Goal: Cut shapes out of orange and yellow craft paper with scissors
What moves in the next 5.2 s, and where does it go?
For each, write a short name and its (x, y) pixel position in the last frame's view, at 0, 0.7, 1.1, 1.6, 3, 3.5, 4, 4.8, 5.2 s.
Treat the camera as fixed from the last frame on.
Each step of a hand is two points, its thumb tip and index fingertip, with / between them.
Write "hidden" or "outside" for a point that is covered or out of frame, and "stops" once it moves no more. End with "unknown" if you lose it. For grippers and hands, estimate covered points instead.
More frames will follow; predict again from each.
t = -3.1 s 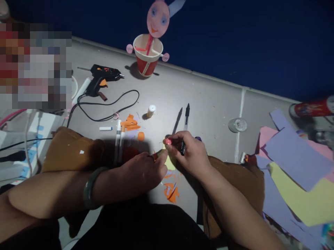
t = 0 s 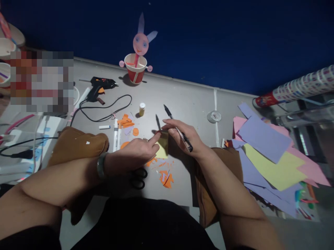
black pen: (178, 128) (168, 106) (158, 110) (158, 110) (184, 127) (178, 148) (166, 157) (168, 159) (177, 150)
left hand: (151, 150)/(149, 148) (160, 164)/(152, 152) (160, 164)/(152, 152) (160, 165)/(151, 154) (146, 150)/(156, 145) (145, 146)/(156, 137) stops
right hand: (169, 131)/(161, 122) (157, 116)/(160, 120) (151, 120)/(155, 123) (151, 120)/(155, 123) (166, 128)/(169, 134) (165, 141)/(167, 144) (159, 149)/(158, 151) (161, 150)/(160, 154) (166, 142)/(167, 144)

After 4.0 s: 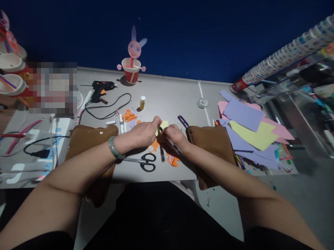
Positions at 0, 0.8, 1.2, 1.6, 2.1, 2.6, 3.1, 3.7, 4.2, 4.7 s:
black pen: (170, 141) (172, 141) (178, 132) (180, 129) (169, 138) (177, 134) (185, 121) (176, 99) (158, 104) (164, 100)
left hand: (150, 132)/(158, 125) (150, 133)/(159, 124) (150, 133)/(158, 124) (150, 132)/(158, 124) (151, 132)/(158, 125) (150, 133)/(159, 124) (151, 133)/(158, 125) (154, 136)/(161, 134) (156, 139)/(161, 138) (156, 138)/(161, 135)
right hand: (162, 135)/(162, 138) (164, 134)/(164, 138) (168, 127)/(169, 130) (168, 125)/(170, 128) (161, 132)/(163, 136) (166, 128)/(168, 132) (170, 119)/(174, 124) (163, 108)/(165, 110) (153, 114)/(157, 115) (158, 109)/(162, 113)

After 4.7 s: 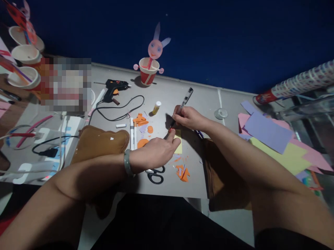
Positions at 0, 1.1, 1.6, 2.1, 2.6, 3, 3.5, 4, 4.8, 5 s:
black pen: (181, 108) (209, 130) (182, 130) (195, 129) (191, 131) (191, 131) (190, 130) (189, 130) (206, 137) (204, 137)
small red cap: (172, 131) (174, 130) (178, 129) (183, 129) (179, 131) stops
left hand: (167, 149)/(172, 146) (162, 141)/(171, 133) (164, 139)/(173, 130) (168, 145)/(169, 148) (166, 150)/(169, 151) (166, 150)/(169, 151) (168, 148)/(170, 149) (168, 144)/(171, 144) (169, 143)/(168, 146) (169, 142)/(168, 146)
right hand: (173, 117)/(177, 121) (193, 125)/(192, 129) (172, 133)/(179, 129) (181, 132)/(190, 128) (180, 134)/(188, 131) (179, 134)/(186, 131) (178, 133)/(183, 131) (178, 134)/(182, 131) (191, 134)/(192, 135) (190, 134)/(190, 135)

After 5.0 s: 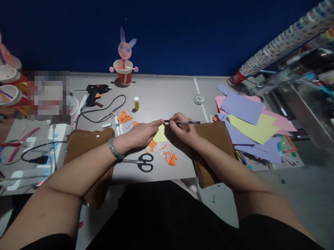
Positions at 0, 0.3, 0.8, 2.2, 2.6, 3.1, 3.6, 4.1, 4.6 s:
black pen: (183, 122) (182, 123) (180, 130) (171, 140) (175, 139) (190, 118) (158, 100) (153, 107) (156, 102)
right hand: (171, 121)/(171, 122) (170, 122)/(171, 124) (169, 126)/(169, 129) (163, 134)/(163, 137) (167, 134)/(167, 137) (175, 117)/(176, 119) (156, 111)/(160, 114) (153, 115)/(158, 116) (155, 112)/(159, 113)

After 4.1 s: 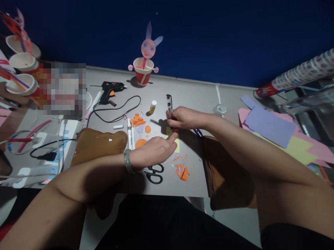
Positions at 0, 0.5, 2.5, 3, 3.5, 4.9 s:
black pen: (170, 113) (174, 109) (213, 115) (225, 120) hidden hidden
small red cap: (175, 133) (176, 131) hidden (211, 123) stops
small yellow paper piece: (175, 144) (175, 144) (175, 144) (175, 144) (176, 142) (190, 116)
black-handled scissors: (147, 172) (147, 172) (147, 172) (147, 172) (147, 172) (235, 118)
left hand: (165, 146)/(168, 148) (165, 147)/(167, 148) (166, 135)/(167, 128) (167, 141)/(164, 130) (166, 139)/(169, 131) (178, 116)/(175, 116)
right hand: (169, 122)/(175, 125) (171, 119)/(176, 121) (210, 123)/(207, 117) (224, 128)/(223, 123) unknown

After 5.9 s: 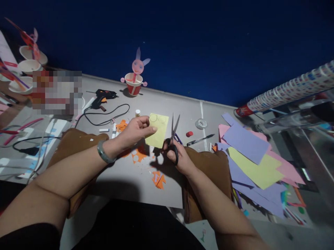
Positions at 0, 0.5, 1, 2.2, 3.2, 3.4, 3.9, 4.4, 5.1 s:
small yellow paper piece: (157, 131) (159, 134) (159, 136) (156, 137) stops
black-handled scissors: (172, 138) (168, 142) (169, 140) (167, 141) stops
right hand: (166, 152)/(165, 149) (165, 156)/(164, 154) (167, 154)/(165, 153) (164, 154)/(166, 155) (164, 156)/(165, 157) stops

